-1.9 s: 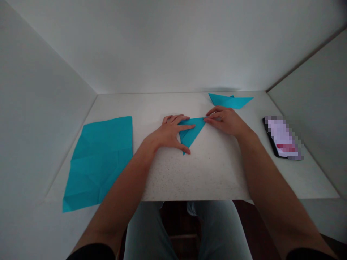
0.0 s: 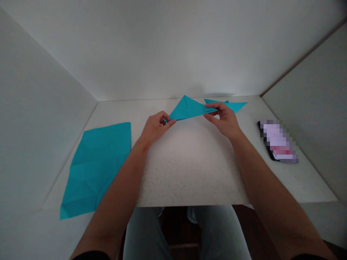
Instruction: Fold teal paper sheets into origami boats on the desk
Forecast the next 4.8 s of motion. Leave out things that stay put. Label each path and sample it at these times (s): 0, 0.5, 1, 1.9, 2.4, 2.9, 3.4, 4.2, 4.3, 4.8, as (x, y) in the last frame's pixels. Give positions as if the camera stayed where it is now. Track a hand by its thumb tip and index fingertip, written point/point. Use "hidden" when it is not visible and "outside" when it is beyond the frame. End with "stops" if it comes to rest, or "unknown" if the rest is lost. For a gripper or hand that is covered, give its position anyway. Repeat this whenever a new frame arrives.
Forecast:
teal origami paper boat: (188, 109) (188, 118) (182, 118) (184, 116) (187, 117) (186, 127) (185, 119) (187, 118) (187, 119) (187, 123)
left hand: (175, 121)/(168, 122) (177, 126)/(176, 114) (189, 135)/(179, 110) (176, 121)/(173, 117) (176, 116)/(171, 113) (183, 125)/(183, 121) (178, 126)/(178, 111) (178, 119)/(177, 114) (176, 118)/(176, 114) (180, 124)/(178, 114)
right hand: (204, 115)/(205, 106) (200, 115)/(195, 111) (190, 130)/(182, 127) (198, 117)/(198, 114) (201, 115)/(200, 110) (193, 124)/(188, 120) (198, 123)/(194, 113) (199, 120)/(197, 116) (200, 119)/(196, 116) (198, 120)/(197, 113)

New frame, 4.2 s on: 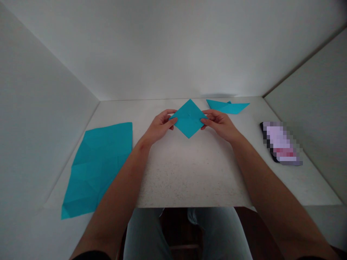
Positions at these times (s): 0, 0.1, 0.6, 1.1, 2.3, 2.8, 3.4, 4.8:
teal origami paper boat: (189, 118) (189, 119) (189, 124) (191, 131) (189, 123) (188, 119) (188, 126) (194, 121)
left hand: (180, 119)/(178, 114) (177, 118)/(178, 114) (181, 124)/(180, 114) (192, 137)/(194, 121) (186, 133)/(192, 114) (181, 119)/(182, 116) (188, 123)/(186, 120) (190, 124)/(185, 126)
right hand: (201, 121)/(198, 117) (202, 120)/(198, 116) (200, 121)/(199, 114) (193, 129)/(194, 115) (188, 132)/(189, 111) (195, 121)/(192, 113) (190, 125)/(191, 120) (193, 125)/(191, 124)

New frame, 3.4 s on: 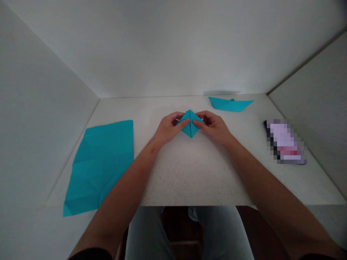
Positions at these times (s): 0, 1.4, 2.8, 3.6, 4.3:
teal origami paper boat: (190, 124) (197, 118) (192, 113) (209, 111) (232, 117)
left hand: (190, 121)/(187, 117) (193, 122)/(187, 124) (173, 103)/(177, 113) (170, 104)/(173, 108) (201, 109)/(197, 101)
right hand: (192, 123)/(193, 117) (196, 123)/(194, 122) (212, 108)/(210, 107) (227, 101)/(230, 111) (211, 111)/(215, 116)

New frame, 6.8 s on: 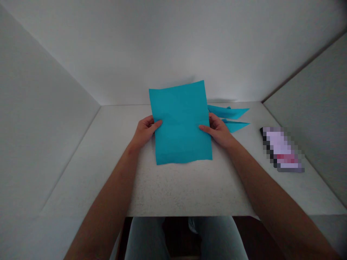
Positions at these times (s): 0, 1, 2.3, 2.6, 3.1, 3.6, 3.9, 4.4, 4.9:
creased teal paper sheet: (181, 124) (185, 140) (181, 139) (184, 141) (182, 143) (183, 144) (182, 147) stops
left hand: (164, 121)/(164, 118) (166, 123)/(166, 122) (166, 122)/(164, 120) (180, 141)/(178, 135) (185, 148)/(182, 129) (184, 145)/(181, 127) (183, 141)/(180, 126) (164, 121)/(162, 125) (177, 133)/(178, 135)
right hand: (200, 126)/(199, 116) (202, 122)/(203, 125) (199, 127)/(199, 121) (198, 126)/(198, 124) (188, 139)/(183, 132) (208, 143)/(210, 144) (184, 135)/(183, 133) (183, 136)/(183, 133) (185, 136)/(180, 128)

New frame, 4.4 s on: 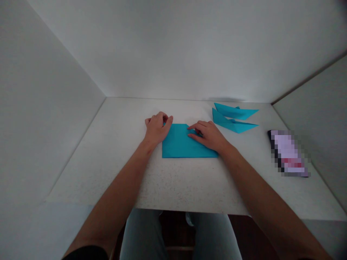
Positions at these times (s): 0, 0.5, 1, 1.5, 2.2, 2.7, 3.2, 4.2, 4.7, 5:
creased teal paper sheet: (185, 142) (188, 144) (188, 144) (190, 148) (188, 142) (186, 141) (186, 142) (191, 125) (191, 129) (189, 132)
left hand: (170, 117)/(168, 120) (183, 130)/(184, 132) (178, 139)/(179, 128) (187, 165)/(185, 149) (180, 139)/(182, 133) (173, 144)/(170, 130) (177, 148)/(175, 129) (174, 125)/(178, 125) (174, 135)/(177, 134) unknown
right hand: (189, 134)/(188, 130) (191, 133)/(186, 124) (189, 135)/(186, 128) (190, 137)/(185, 135) (195, 140)/(192, 122) (194, 141)/(197, 129) (193, 143)/(197, 135) (204, 127)/(201, 127) (202, 133)/(196, 132) (200, 136)/(194, 135)

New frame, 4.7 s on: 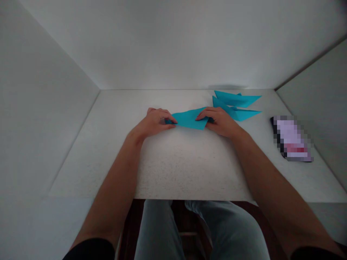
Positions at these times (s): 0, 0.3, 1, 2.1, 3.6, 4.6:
creased teal paper sheet: (191, 119) (188, 123) (184, 122) (191, 127) (192, 134) (189, 124)
right hand: (202, 123)/(195, 122) (200, 126)/(193, 126) (201, 129)/(198, 127) (203, 119)/(197, 110) (202, 128)/(202, 125) (204, 124)/(204, 122)

